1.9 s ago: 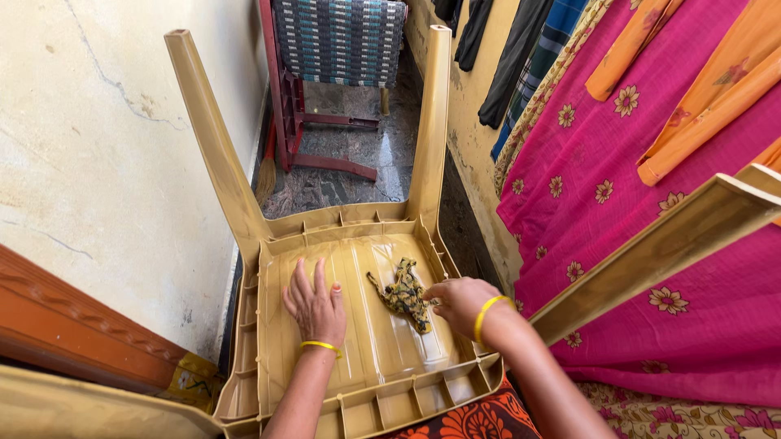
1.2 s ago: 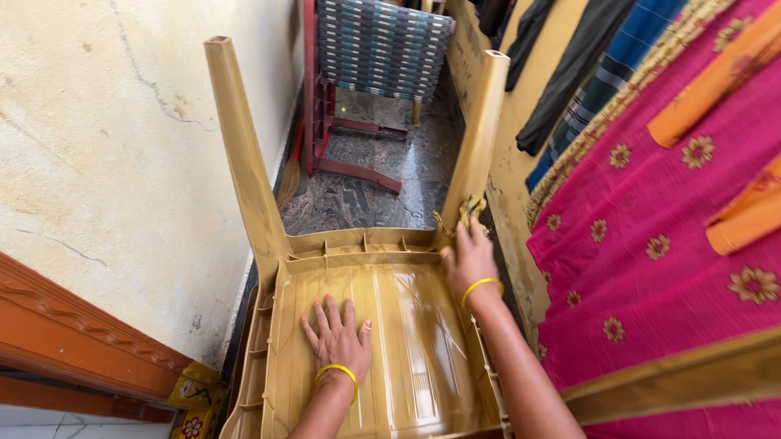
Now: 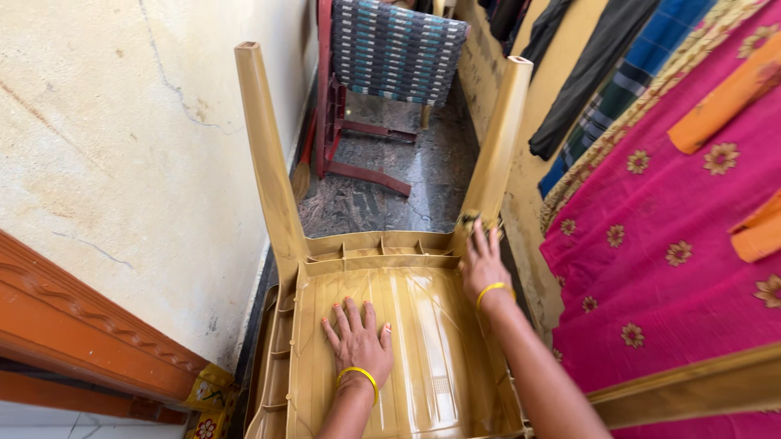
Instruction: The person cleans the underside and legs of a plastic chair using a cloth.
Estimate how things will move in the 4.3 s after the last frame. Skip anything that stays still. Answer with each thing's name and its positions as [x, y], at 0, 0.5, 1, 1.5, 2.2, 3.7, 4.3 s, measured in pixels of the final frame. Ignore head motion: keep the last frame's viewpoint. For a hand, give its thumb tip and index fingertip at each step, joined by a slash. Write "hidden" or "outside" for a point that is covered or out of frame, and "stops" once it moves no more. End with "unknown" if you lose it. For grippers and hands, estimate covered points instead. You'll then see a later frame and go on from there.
yellow and black patterned cloth: [477, 224] [445, 215] [440, 244] [455, 238] [462, 256] [327, 248] [329, 243]
left hand: [387, 327]/[364, 302] [388, 325]/[366, 299] [394, 319]/[371, 295] [395, 319]/[373, 294] [395, 318]/[374, 292] [399, 320]/[376, 295] [400, 324]/[379, 296]
right hand: [462, 266]/[470, 241] [463, 227]/[462, 221] [436, 240]/[445, 240] [458, 235]/[466, 232] [433, 238]/[450, 234] [330, 250]/[334, 250] [341, 253]/[334, 249]

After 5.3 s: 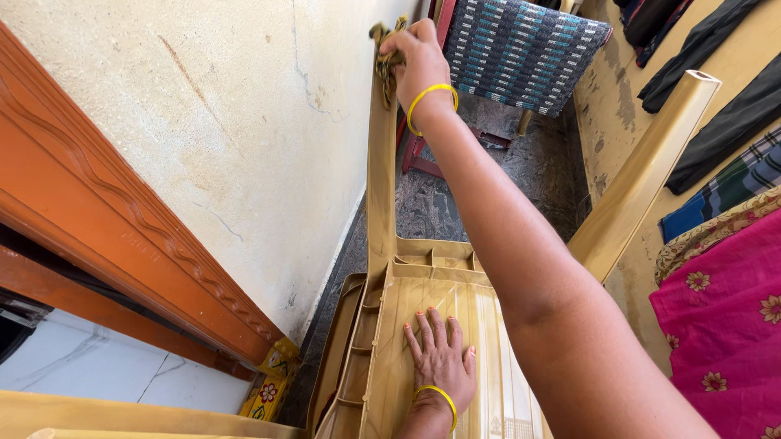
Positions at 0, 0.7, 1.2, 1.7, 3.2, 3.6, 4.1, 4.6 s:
yellow and black patterned cloth: [387, 59] [376, 252] [372, 263] [404, 294] outside [483, 422] [503, 341] [394, 303]
left hand: [471, 349]/[448, 317] [471, 359]/[450, 317] [471, 364]/[452, 328] [469, 356]/[447, 322] [365, 354]/[350, 332] [362, 350]/[348, 327] [373, 350]/[359, 340] [370, 337]/[363, 336]
right hand: [401, 69]/[386, 53] [373, 297]/[376, 294] [381, 311]/[378, 309] [447, 270]/[419, 260] outside [515, 396]/[506, 394] [478, 354]/[519, 325] [369, 357]/[373, 313]

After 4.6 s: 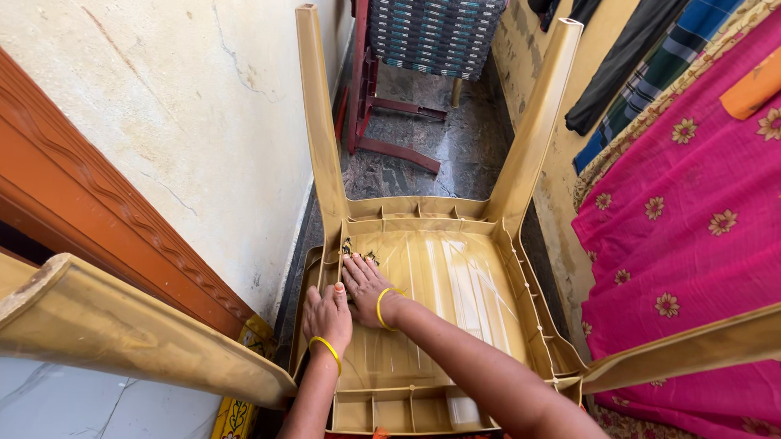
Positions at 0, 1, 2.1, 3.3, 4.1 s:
yellow and black patterned cloth: [358, 257] [500, 357] [408, 298] [315, 257] [310, 275]
left hand: [340, 287]/[335, 291] [342, 290]/[330, 290] [396, 310]/[404, 295] [309, 273]/[314, 260] [307, 317]/[301, 309]
right hand: [343, 306]/[341, 269] [517, 366]/[509, 360] [472, 313]/[467, 295] [475, 299]/[471, 288] [472, 299]/[468, 288]

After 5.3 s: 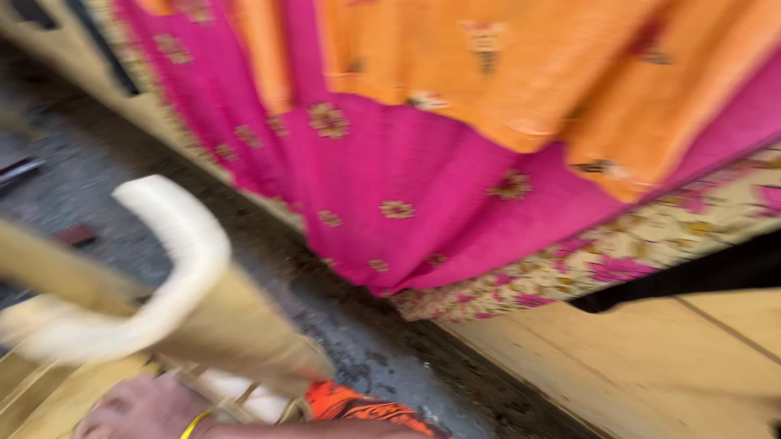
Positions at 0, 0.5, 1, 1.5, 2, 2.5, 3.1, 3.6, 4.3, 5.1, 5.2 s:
yellow and black patterned cloth: hidden [140, 384] [168, 421] outside [97, 299] outside [133, 301] [187, 280] [178, 291] [195, 320] [227, 340]
right hand: outside outside/[117, 423] [160, 356]/[164, 353] [189, 429]/[194, 425] [118, 295]/[109, 273] outside [153, 289]/[136, 288] [222, 285]/[227, 281] [187, 280]/[197, 277] [220, 326]/[220, 313] [230, 323]/[237, 315]

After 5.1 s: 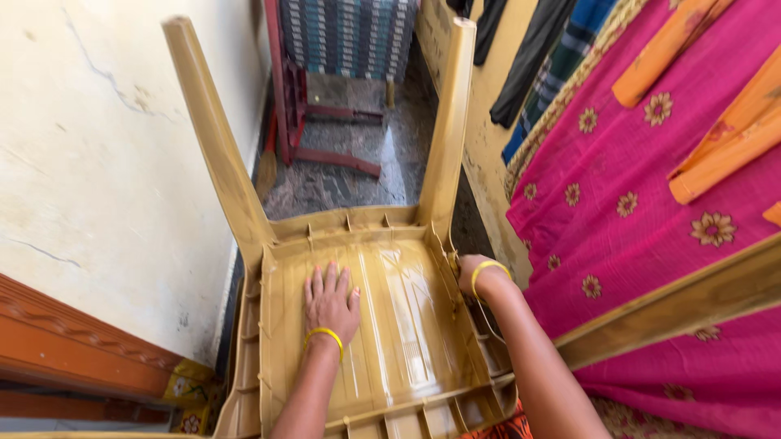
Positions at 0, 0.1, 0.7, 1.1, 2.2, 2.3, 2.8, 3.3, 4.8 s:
yellow and black patterned cloth: [454, 263] [466, 292] [414, 252] [399, 243] [414, 296] [414, 296] [413, 293] [305, 280] [373, 350]
left hand: [357, 291]/[344, 267] [356, 292]/[344, 269] [358, 289]/[345, 266] [357, 292]/[345, 268] [352, 289]/[346, 268] [367, 291]/[362, 264] [411, 280]/[413, 261] [293, 283]/[292, 260] [368, 350]/[368, 341]
right hand: [464, 279]/[462, 272] [477, 284]/[477, 283] [426, 286]/[415, 265] [421, 265]/[409, 247] [443, 284]/[462, 263] [443, 282]/[461, 264] [443, 285]/[456, 265] [444, 286]/[457, 262] [447, 289]/[458, 262]

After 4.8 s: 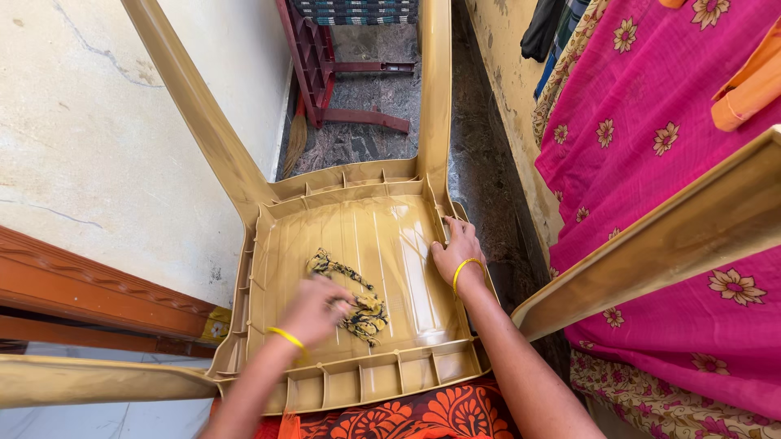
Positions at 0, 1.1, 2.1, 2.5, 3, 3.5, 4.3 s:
yellow and black patterned cloth: [355, 305] [412, 210] [285, 327] [345, 320] [374, 269] [360, 262] [388, 270]
left hand: [347, 305]/[348, 296] [430, 247]/[434, 234] [271, 355]/[277, 350] [390, 356]/[391, 349] [328, 256]/[325, 226] [318, 268]/[309, 244] [319, 268]/[307, 242]
right hand: [435, 245]/[449, 217] [436, 243]/[446, 226] [436, 247]/[448, 229] [439, 245]/[448, 229] [441, 245]/[449, 229] [376, 321]/[381, 296] [383, 288]/[372, 280]

